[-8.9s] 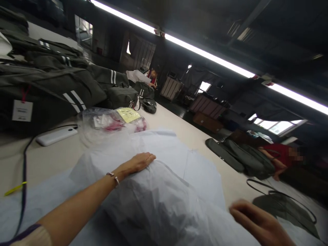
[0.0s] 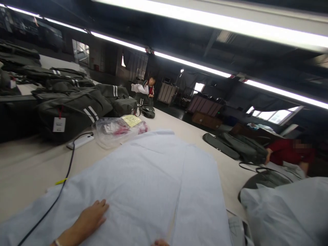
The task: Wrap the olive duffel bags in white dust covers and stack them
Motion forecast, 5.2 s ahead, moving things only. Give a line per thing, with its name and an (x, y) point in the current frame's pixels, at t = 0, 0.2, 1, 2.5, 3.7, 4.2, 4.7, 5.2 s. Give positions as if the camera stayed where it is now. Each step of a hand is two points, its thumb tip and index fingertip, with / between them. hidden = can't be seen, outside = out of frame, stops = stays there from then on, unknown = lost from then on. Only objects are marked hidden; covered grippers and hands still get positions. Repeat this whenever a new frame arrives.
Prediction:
white dust cover sheet: (141, 191) (151, 176) (167, 162) (160, 159) (165, 163) (165, 162) (166, 162) (172, 165)
left hand: (101, 217)/(110, 207) (127, 196)/(130, 193) (167, 144)/(167, 139) (154, 157)/(153, 151) (174, 166)/(175, 158) (172, 166)/(174, 159) (172, 165)/(173, 159) (174, 163)/(175, 159)

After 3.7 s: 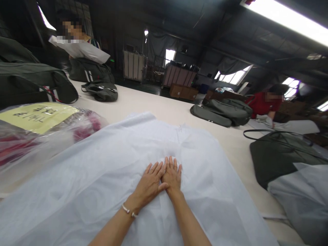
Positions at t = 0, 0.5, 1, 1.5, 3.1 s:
white dust cover sheet: (151, 184) (151, 181) (153, 182) (165, 187) (144, 192)
right hand: (163, 168)/(167, 159) (157, 156)/(162, 148) (227, 206)/(218, 199) outside (220, 206)/(227, 218)

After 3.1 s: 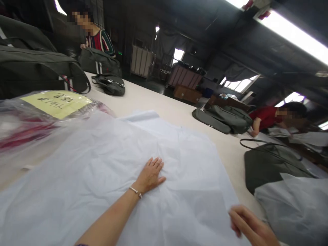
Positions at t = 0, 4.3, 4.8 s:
white dust cover sheet: (143, 181) hidden (123, 239)

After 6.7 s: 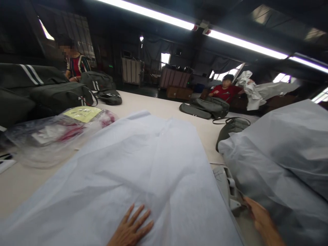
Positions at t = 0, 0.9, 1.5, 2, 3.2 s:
white dust cover sheet: (141, 184) (141, 184) (141, 184) (141, 184) (139, 200)
left hand: outside/(154, 224) outside/(153, 228) outside/(153, 228) outside/(153, 224) (135, 228)/(140, 205)

